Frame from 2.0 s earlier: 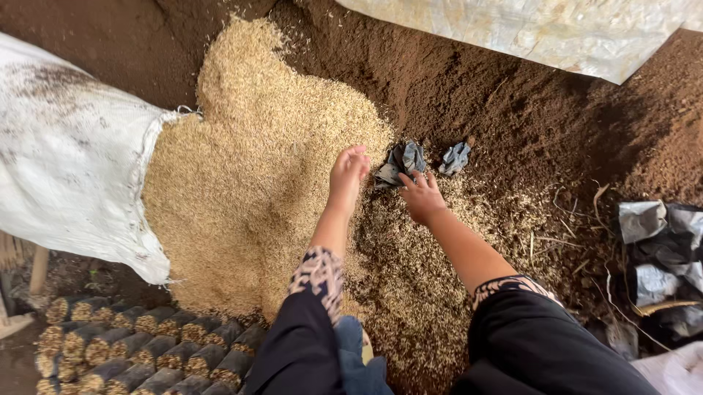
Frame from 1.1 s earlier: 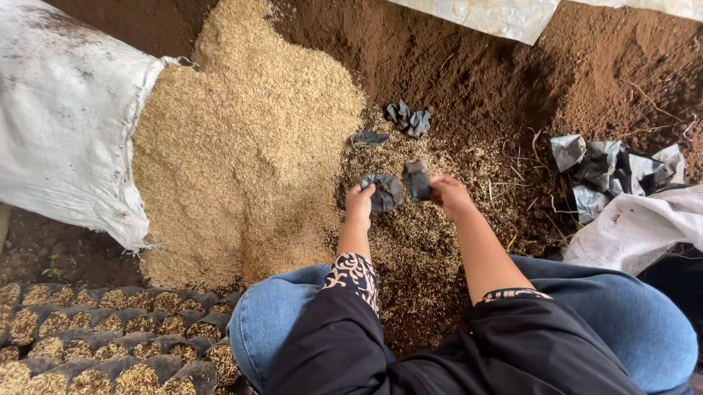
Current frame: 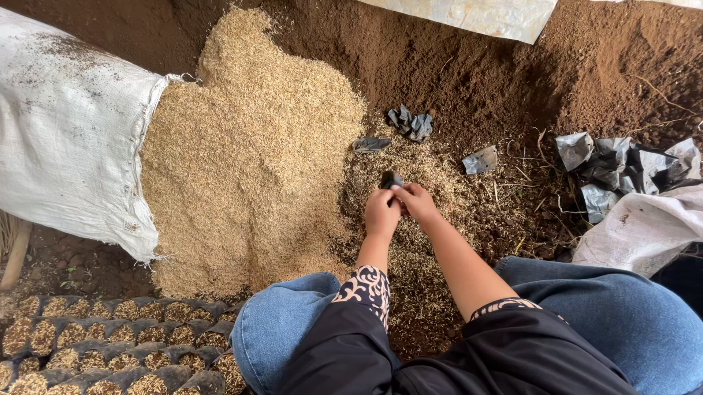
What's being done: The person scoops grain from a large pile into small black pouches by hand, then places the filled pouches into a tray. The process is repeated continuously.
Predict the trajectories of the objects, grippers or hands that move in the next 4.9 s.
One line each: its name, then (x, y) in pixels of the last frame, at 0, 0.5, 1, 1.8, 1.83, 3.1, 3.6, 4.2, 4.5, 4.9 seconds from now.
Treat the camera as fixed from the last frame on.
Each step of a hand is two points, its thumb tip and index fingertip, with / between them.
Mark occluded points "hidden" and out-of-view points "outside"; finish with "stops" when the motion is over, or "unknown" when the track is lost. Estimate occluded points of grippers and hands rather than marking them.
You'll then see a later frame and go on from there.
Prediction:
black plastic pouch: (391, 183) (400, 194) (389, 187) (415, 196) (415, 197) (399, 207) (395, 197) (370, 197) stops
left hand: (398, 197)/(397, 198) (399, 196)/(395, 194) (384, 190)/(381, 197) (399, 186)/(399, 184) (400, 188)/(399, 184) (386, 193)/(386, 190) (403, 199)/(386, 188) (351, 183)/(352, 182) (351, 189)/(352, 190) (351, 189)/(350, 188)
right hand: (398, 184)/(398, 190) (401, 193)/(396, 190) (393, 184)/(397, 185) (413, 177)/(412, 180) (413, 177)/(412, 180) (399, 200)/(398, 204) (407, 176)/(387, 192) (392, 211)/(395, 206) (382, 284)/(363, 263) (406, 210)/(396, 201)

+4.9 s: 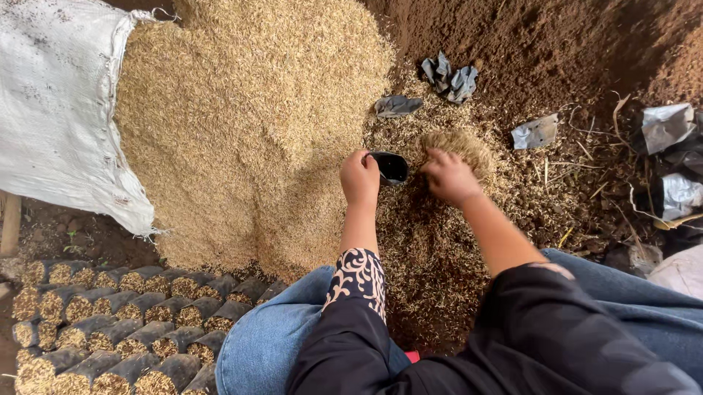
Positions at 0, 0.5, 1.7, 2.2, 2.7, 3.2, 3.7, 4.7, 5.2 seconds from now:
black plastic pouch: (390, 168) (421, 188) (418, 194) (417, 193) (416, 184) (429, 180) (430, 179) (444, 178) (436, 170)
left hand: (370, 155)/(368, 153) (404, 172)/(402, 175) (408, 178)/(402, 182) (421, 193)/(389, 184) (411, 194)/(408, 197) (421, 186)/(413, 196) (421, 180)/(416, 188) (446, 192)/(442, 191) (426, 178)/(424, 184)
right hand: (430, 180)/(419, 168) (448, 196)/(449, 178) (438, 153)/(449, 122) (446, 172)/(444, 163) (428, 180)/(434, 157) (461, 202)/(456, 179) (433, 168)/(438, 158) (451, 204)/(448, 186) (444, 197)/(436, 180)

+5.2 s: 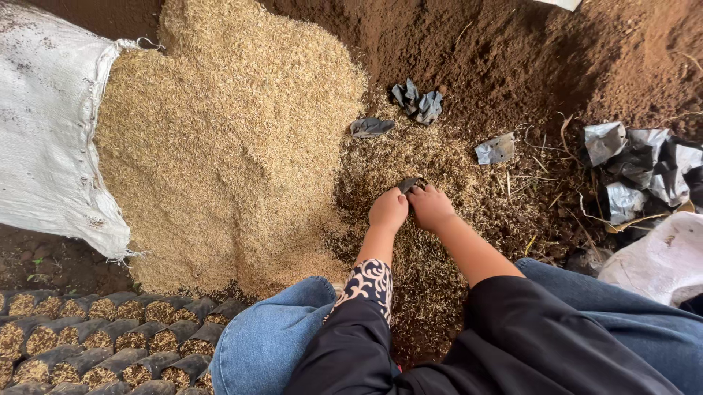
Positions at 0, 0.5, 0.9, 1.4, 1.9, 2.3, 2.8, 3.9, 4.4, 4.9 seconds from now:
black plastic pouch: (411, 188) (405, 190) (407, 195) (403, 189) (419, 198) (408, 201) (406, 202) (401, 206) (414, 209) (413, 205)
left hand: (402, 195)/(400, 201) (398, 201)/(393, 205) (396, 192)/(390, 195) (390, 183)/(389, 175) (405, 196)/(404, 197) (397, 184)/(396, 188) (390, 195)/(383, 199) (393, 215)/(388, 215) (400, 212)/(394, 216) (404, 213)/(400, 223)
right hand: (420, 213)/(412, 197) (419, 206)/(407, 201) (423, 201)/(427, 194) (410, 201)/(400, 189) (418, 217)/(416, 201) (417, 206)/(414, 201) (435, 190)/(429, 188) (420, 178)/(416, 171) (428, 191)/(418, 187) (423, 195)/(407, 193)

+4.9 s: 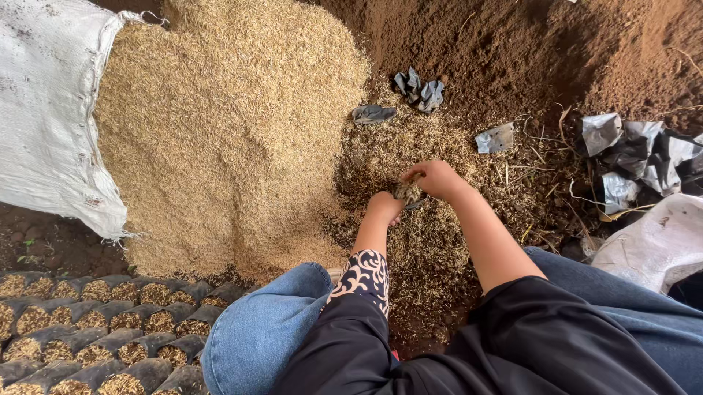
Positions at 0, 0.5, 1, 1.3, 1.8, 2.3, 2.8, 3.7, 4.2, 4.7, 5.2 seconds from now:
black plastic pouch: (411, 195) (409, 186) (405, 191) (403, 190) (402, 189) (405, 190) (406, 192) (406, 198) (405, 195) (388, 202) (409, 196)
right hand: (422, 185)/(406, 183) (410, 205)/(403, 198) (431, 205)/(423, 191) (424, 184)/(419, 178) (409, 202)/(399, 192) (434, 219)/(429, 188) (420, 188)/(412, 179) (414, 190)/(408, 187) (437, 174)/(420, 165) (377, 190)/(362, 179) (409, 181)/(400, 178)

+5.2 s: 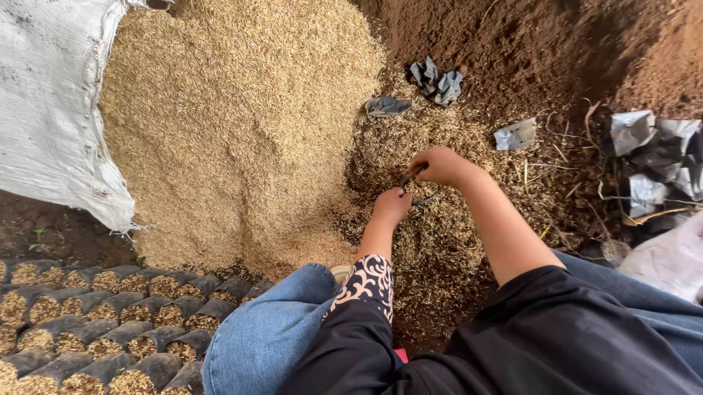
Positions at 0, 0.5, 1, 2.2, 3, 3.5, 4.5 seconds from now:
left hand: (409, 196)/(406, 205) (407, 191)/(402, 201) (400, 186)/(391, 190) (407, 190)/(386, 176) (404, 184)/(396, 191) stops
right hand: (422, 176)/(412, 173) (429, 203)/(411, 182) (434, 178)/(412, 171) (421, 186)/(432, 177) (444, 188)/(443, 182) (424, 179)/(412, 176) (422, 181)/(412, 178)

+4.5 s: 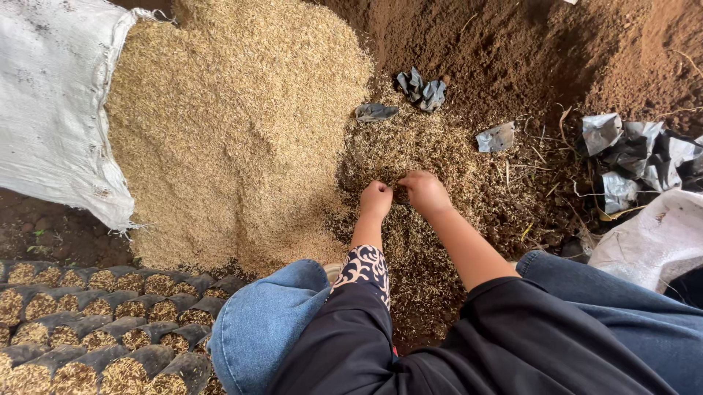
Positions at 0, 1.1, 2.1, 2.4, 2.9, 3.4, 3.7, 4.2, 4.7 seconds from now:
black plastic pouch: (400, 193) (409, 187) outside outside (198, 366) (184, 384) (181, 380) stops
left hand: (390, 187)/(387, 191) (397, 178)/(393, 180) (110, 361)/(117, 361) outside (197, 359)/(200, 364) (191, 362)/(186, 371) (215, 349)/(203, 339) (209, 339)/(185, 331) (206, 220)/(184, 200)
right hand: (412, 185)/(402, 182) (420, 188)/(415, 182) (132, 323)/(152, 313) (195, 355)/(207, 347) (245, 326)/(247, 325) (231, 306)/(237, 305) (235, 309)/(218, 310) (215, 305)/(194, 306) (202, 187)/(189, 178)

